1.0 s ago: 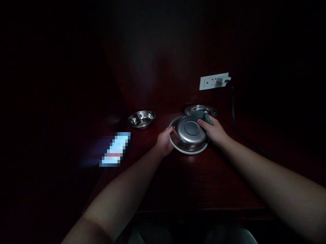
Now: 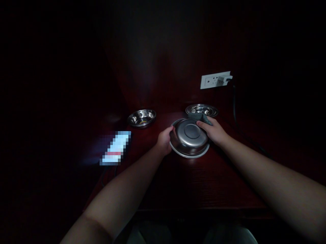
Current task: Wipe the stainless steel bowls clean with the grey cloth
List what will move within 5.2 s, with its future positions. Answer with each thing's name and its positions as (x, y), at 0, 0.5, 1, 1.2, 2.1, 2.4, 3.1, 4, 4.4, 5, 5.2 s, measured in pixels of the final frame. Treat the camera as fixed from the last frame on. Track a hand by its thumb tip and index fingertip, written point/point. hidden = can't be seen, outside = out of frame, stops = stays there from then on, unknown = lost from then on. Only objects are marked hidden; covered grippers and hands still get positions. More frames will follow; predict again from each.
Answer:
grey cloth: (201, 118) (200, 118) (200, 118) (200, 118) (201, 116) (201, 118) (195, 119) (188, 125) (190, 125) (188, 127) (187, 128)
right hand: (196, 122)/(193, 119) (196, 122)/(193, 120) (195, 122)/(193, 121) (195, 123)/(193, 121) (197, 119)/(195, 118) (197, 120)/(195, 119) (197, 120)/(191, 122) (192, 129)/(182, 123) (190, 130)/(187, 119) (191, 133)/(182, 124) (191, 135)/(181, 127)

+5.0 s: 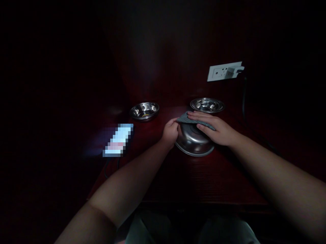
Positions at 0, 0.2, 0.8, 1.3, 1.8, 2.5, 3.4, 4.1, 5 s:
stainless steel bowl: (195, 138) (195, 138) (189, 132) (189, 130) (192, 132) (186, 129) (189, 129) (189, 127) (190, 130)
grey cloth: (194, 121) (193, 122) (191, 122) (194, 118) (193, 116) (186, 122) (195, 116) (194, 112) (191, 114)
left hand: (180, 122)/(182, 118) (180, 122)/(182, 118) (173, 120)/(175, 116) (173, 119)/(175, 116) (176, 119)/(179, 116) (171, 117)/(173, 115) (174, 117)/(176, 115) (169, 116)/(173, 114) (172, 116)/(177, 116)
right hand: (197, 128)/(187, 117) (197, 129)/(186, 121) (197, 129)/(187, 125) (195, 123)/(189, 115) (193, 124)/(190, 113) (191, 133)/(181, 123) (193, 124)/(192, 111) (198, 123)/(192, 107) (194, 127)/(187, 111)

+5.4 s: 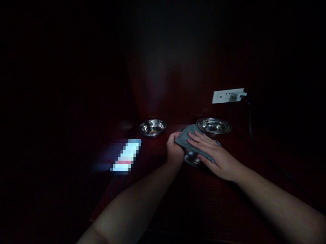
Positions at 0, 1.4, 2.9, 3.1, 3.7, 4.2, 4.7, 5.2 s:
grey cloth: (192, 140) (198, 137) (200, 137) (198, 137) (198, 137) (199, 136) (199, 137) (203, 136)
right hand: (198, 156)/(188, 141) (202, 150)/(193, 136) (201, 146)/(196, 134) (202, 147)/(196, 135) (201, 148)/(194, 137) (202, 145)/(195, 135) (202, 144)/(194, 136) (203, 142)/(198, 133)

